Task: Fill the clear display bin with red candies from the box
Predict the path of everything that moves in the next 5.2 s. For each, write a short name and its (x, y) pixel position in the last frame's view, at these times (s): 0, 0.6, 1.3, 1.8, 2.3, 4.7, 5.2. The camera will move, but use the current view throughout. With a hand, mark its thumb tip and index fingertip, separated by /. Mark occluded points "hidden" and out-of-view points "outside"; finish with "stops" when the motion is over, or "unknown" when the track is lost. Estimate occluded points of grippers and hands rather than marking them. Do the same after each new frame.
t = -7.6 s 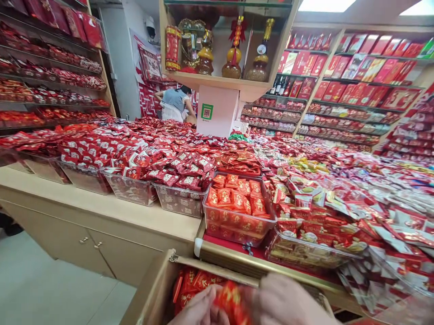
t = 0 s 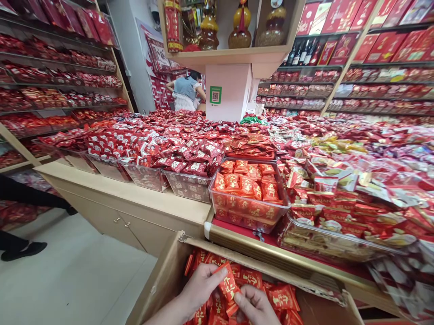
small stack of red candy packets: (228, 286) (225, 286) (228, 294) (221, 299) (210, 287) (207, 290) (215, 276)
red candy packet with gold lettering: hidden hidden hidden hidden (222, 266) (237, 264) (235, 154)
left hand: (228, 268)/(226, 288) (231, 284)/(226, 283) (230, 298)/(226, 303) (227, 299)/(225, 290) (221, 281)/(231, 276) (214, 275)/(222, 277) (213, 298)/(223, 276)
right hand: (236, 294)/(238, 309) (240, 294)/(243, 301) (260, 168)/(260, 165) (272, 154)/(270, 155) (235, 289)/(225, 279) (254, 244)/(247, 238) (233, 149)/(237, 153)

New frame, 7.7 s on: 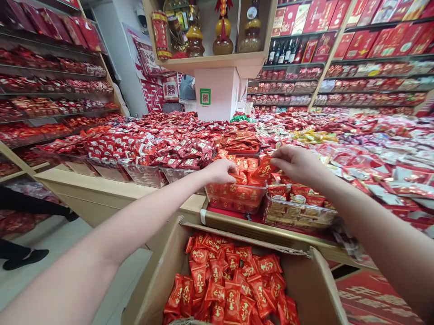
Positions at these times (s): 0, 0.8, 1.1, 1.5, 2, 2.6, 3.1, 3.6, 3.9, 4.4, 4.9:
red candy packet with gold lettering: (267, 168) (256, 191) (257, 189) (256, 187) (263, 185) (264, 183) (263, 181) (260, 185) (262, 185) (267, 184) (268, 185)
left hand: (234, 180)/(235, 178) (231, 183)/(230, 181) (220, 182)/(224, 181) (217, 182)/(221, 183) (225, 183)/(224, 183) (227, 186)/(226, 185) unknown
right hand: (271, 161)/(273, 164) (232, 182)/(236, 181) (236, 181)/(232, 181) (234, 183)/(233, 181) (245, 187)/(245, 187) (248, 188)/(247, 188) (247, 186)/(246, 186) (240, 185)/(239, 184) (242, 184)/(240, 184) (249, 188)/(243, 187) (247, 184)/(242, 186)

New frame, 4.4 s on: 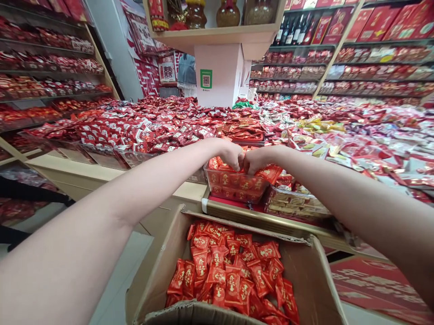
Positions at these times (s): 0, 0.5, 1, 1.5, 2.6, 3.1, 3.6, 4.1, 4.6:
red candy packet with gold lettering: (271, 173) (272, 174) (272, 174) (270, 176) (257, 169) (222, 154) (230, 158) hidden hidden
left hand: (234, 171)/(238, 171) (234, 173)/(236, 177) (233, 171)/(241, 174) (230, 171)/(237, 169) (214, 191)/(219, 184) (213, 161)/(220, 160) (223, 163)/(226, 165) (219, 160)/(219, 163) (220, 152)/(217, 154)
right hand: (252, 177)/(246, 176) (251, 173)/(244, 175) (251, 172)/(244, 175) (251, 173)/(245, 174) (259, 171)/(273, 153) (224, 152)/(226, 149) (235, 164)/(232, 160) (233, 150)/(228, 144) (218, 147)/(219, 144)

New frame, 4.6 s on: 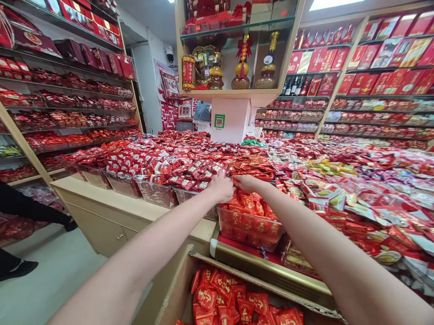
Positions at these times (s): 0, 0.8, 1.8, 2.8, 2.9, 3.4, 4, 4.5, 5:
left hand: (235, 189)/(232, 190) (240, 207)/(244, 204) (237, 205)/(238, 209) unknown
right hand: (232, 183)/(233, 179) (256, 217)/(252, 218) (255, 210)/(250, 212) (256, 210)/(249, 212) (257, 212)/(249, 214) (262, 215)/(258, 215) (268, 213)/(264, 212) (270, 210)/(265, 209) (267, 212)/(263, 212)

